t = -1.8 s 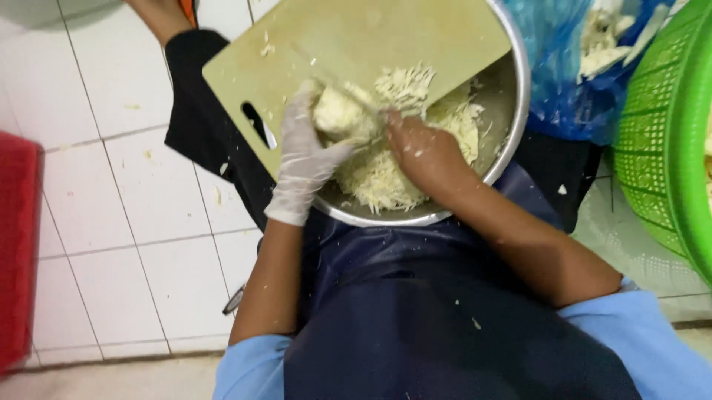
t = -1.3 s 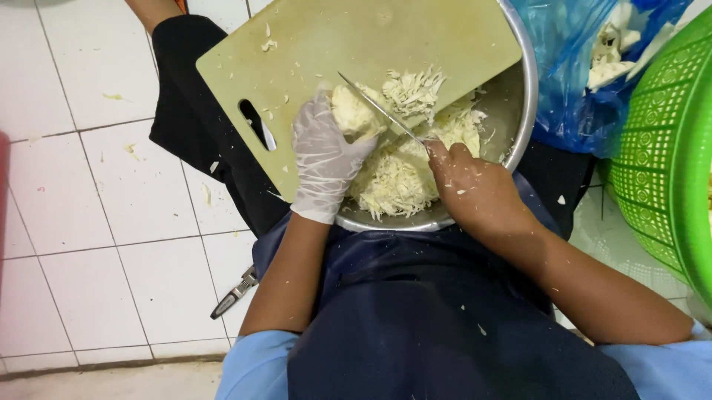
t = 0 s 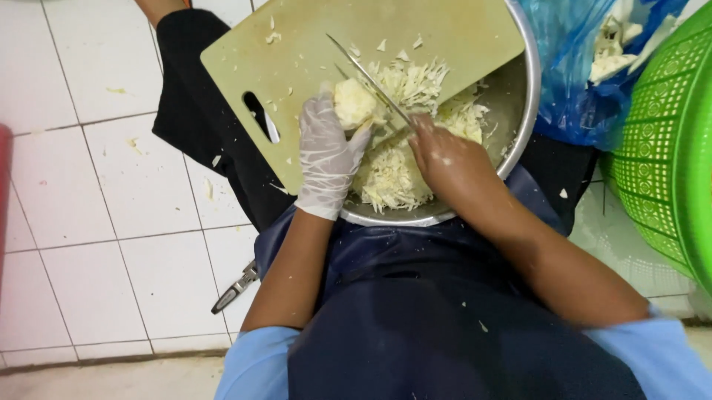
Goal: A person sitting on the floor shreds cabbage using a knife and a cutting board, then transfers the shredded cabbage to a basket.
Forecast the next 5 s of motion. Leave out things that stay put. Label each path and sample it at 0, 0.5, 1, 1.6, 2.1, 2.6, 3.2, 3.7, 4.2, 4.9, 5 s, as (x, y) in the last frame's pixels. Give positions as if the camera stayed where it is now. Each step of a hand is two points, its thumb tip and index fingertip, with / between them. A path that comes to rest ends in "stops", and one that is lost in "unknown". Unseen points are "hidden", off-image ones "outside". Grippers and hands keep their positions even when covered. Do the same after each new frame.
kitchen knife: (389, 102) (389, 111) (370, 95) (392, 98) (384, 107) (379, 110) (371, 104) (386, 126) (413, 46) (427, 37) (417, 11)
small cabbage chunk: (354, 103) (353, 105) (356, 109) (354, 110) (353, 110) (348, 110) (350, 108) (314, 100) (367, 57) (368, 85) (366, 88)
left hand: (371, 126)/(329, 92) (366, 133)/(327, 96) (361, 133)/(331, 91) (374, 129)/(332, 107) (369, 135)/(335, 108) (367, 133)/(334, 110) (369, 131)/(332, 108) (348, 111)/(299, 77) (367, 80)/(343, 41) (375, 108)/(344, 42) (376, 107)/(351, 49)
right hand: (407, 142)/(410, 123) (411, 147)/(415, 128) (398, 132)/(399, 116) (406, 145)/(410, 129) (402, 152)/(408, 130) (401, 152)/(406, 135) (391, 151)/(396, 137) (407, 164)/(409, 145) (437, 50)/(432, 40) (448, 74)/(450, 48) (440, 40)/(441, 13)

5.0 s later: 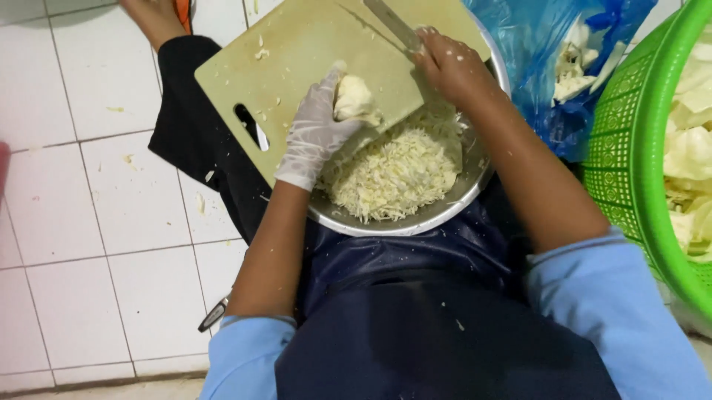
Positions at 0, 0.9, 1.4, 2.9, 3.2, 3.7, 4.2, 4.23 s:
kitchen knife: (400, 31) (399, 130) (387, 138) (396, 135) (385, 122) (387, 129) stops
small cabbage chunk: (354, 99) (356, 127) (350, 130) (357, 128) (366, 128) (367, 129) (358, 128) (359, 127)
left hand: (363, 116)/(340, 64) (360, 147)/(337, 105) (360, 149)/(335, 112) (362, 136)/(345, 116) (363, 139)/(356, 121) (374, 139)/(368, 118) (367, 142)/(343, 115) (367, 141)/(343, 115)
right hand: (421, 56)/(422, 33) (421, 174)/(424, 156) (406, 175)/(408, 154) (413, 153)/(405, 156) (410, 170)/(398, 139) (410, 171)/(406, 144) (412, 160)/(413, 136) (413, 161)/(415, 137)

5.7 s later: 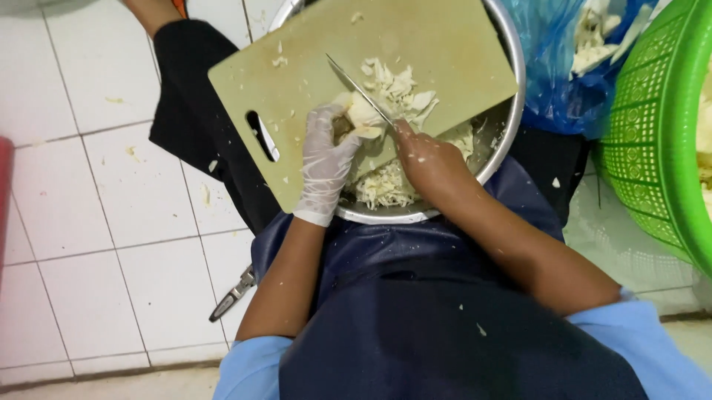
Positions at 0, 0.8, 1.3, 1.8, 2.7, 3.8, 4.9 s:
kitchen knife: (375, 106) (385, 119) (380, 111) (364, 105) (364, 122) (375, 119) (356, 126)
small cabbage chunk: (362, 113) (358, 115) (355, 110) (361, 116) (342, 126) stops
left hand: (369, 126)/(342, 103) (369, 122)/(337, 100) (370, 123)/(337, 103) (367, 131)/(355, 118) (350, 138)/(337, 113) (348, 154)/(328, 115) (352, 144)/(330, 106)
right hand: (398, 151)/(396, 132) (411, 161)/(411, 138) (408, 159)/(410, 136) (390, 152)/(392, 124) (384, 164)/(397, 137) (408, 162)/(410, 139) (385, 169)/(386, 142)

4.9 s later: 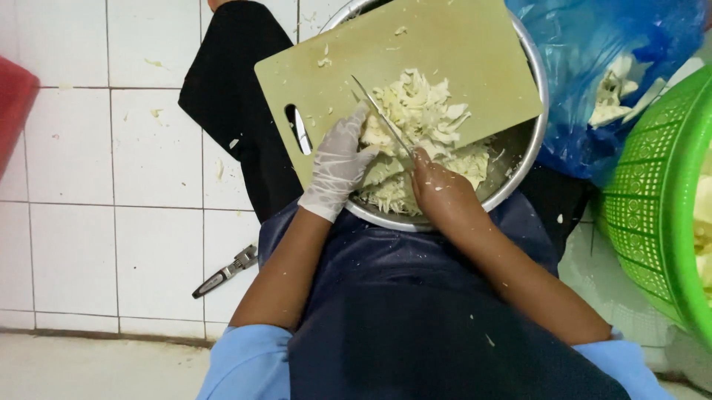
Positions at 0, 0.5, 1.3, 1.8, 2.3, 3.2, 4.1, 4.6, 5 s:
kitchen knife: (393, 129) (394, 127) (391, 117) (385, 120) (384, 124) (452, 61) (526, 130) (493, 170) (480, 159)
pale green cutting board: (398, 87) (398, 87) (398, 87) (398, 87) (398, 87) (398, 87) (398, 87) (391, 82) (381, 55)
small cabbage chunk: (376, 132) (376, 127) (373, 123) (372, 126) (371, 125) (350, 108) (400, 114) (393, 127) (396, 88)
left hand: (381, 146)/(368, 107) (375, 148)/(365, 109) (372, 142)/(362, 108) (371, 139)/(363, 133) (370, 139)/(364, 135) (356, 114)/(351, 118) (410, 117)/(404, 94) (382, 142)/(390, 133) (374, 103)/(392, 88)
right hand: (413, 174)/(417, 150) (416, 171)/(419, 148) (406, 162)/(413, 140) (404, 162)/(411, 143) (401, 169)/(409, 154) (463, 111)/(465, 100) (553, 168)/(554, 153) (519, 180)/(510, 178) (508, 167)/(490, 157)

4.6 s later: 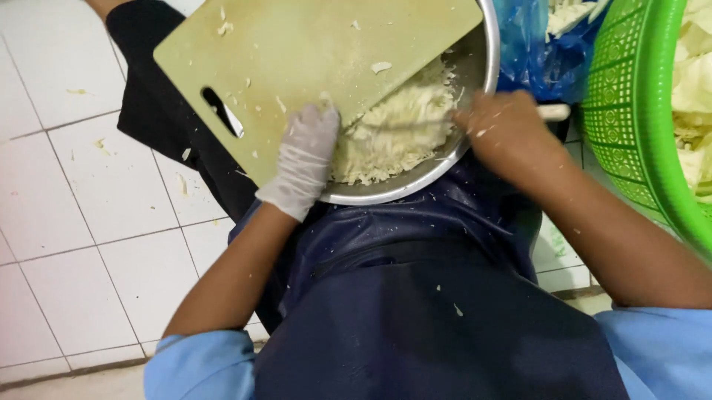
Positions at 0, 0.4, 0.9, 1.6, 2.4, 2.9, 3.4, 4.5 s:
kitchen knife: (445, 120) (432, 110) (462, 116) (480, 142) (478, 177) (451, 136) (369, 68) (361, 85)
pale green cutting board: (311, 50) (287, 22) (302, 43) (319, 45) (318, 39) stops
small cabbage chunk: (326, 101) (306, 59) hidden hidden hidden (371, 58) (346, 72) (342, 84)
left hand: (319, 121)/(325, 108) (287, 84)/(303, 61) (346, 109)/(337, 116) (331, 137)/(335, 129) (430, 72)/(471, 59) (371, 61)/(354, 77) (351, 94)/(336, 91) (341, 92)/(333, 89)
right hand: (474, 124)/(465, 125) (461, 112)/(441, 106) (487, 119)/(483, 120) (511, 156)/(509, 149) (525, 187)/(509, 177) (492, 169)/(488, 146) (401, 112)/(390, 77) (390, 131)/(375, 98)

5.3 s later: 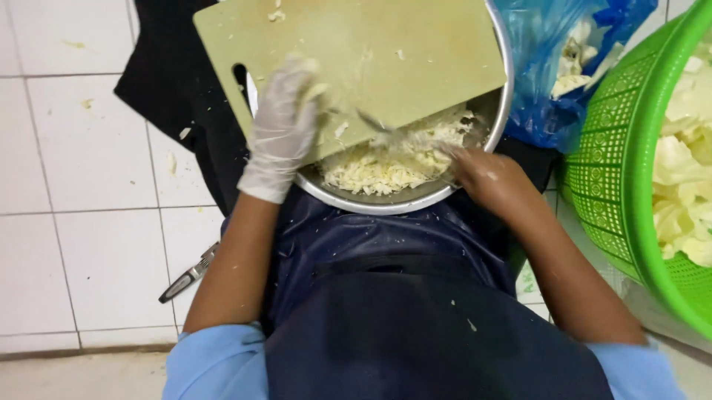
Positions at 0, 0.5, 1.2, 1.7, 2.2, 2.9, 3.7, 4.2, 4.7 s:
kitchen knife: (414, 138) (427, 71) (412, 62) (412, 62) (412, 62) (412, 62) (415, 56) (473, 64) (426, 88)
pale green cutting board: (354, 47) (354, 47) (354, 47) (354, 47) (354, 47) (354, 47) (354, 47) (387, 76) (397, 71)
large cabbage wedge: hidden hidden hidden hidden hidden outside (331, 17) (402, 70) (382, 89)
left hand: (325, 93)/(324, 82) (395, 178)/(399, 140) (364, 105)/(364, 62) (495, 143)/(504, 106) (528, 165)/(544, 134) (546, 174)/(592, 43) (350, 25)/outside (406, 80)/(380, 32) (367, 73)/(352, 85)
right hand: (460, 174)/(436, 141) (448, 108)/(438, 82) (493, 182)/(494, 158) (702, 204)/outside (654, 170)/(686, 155) outside (437, 87)/(447, 50) (493, 106)/(496, 92) (442, 131)/(443, 103)

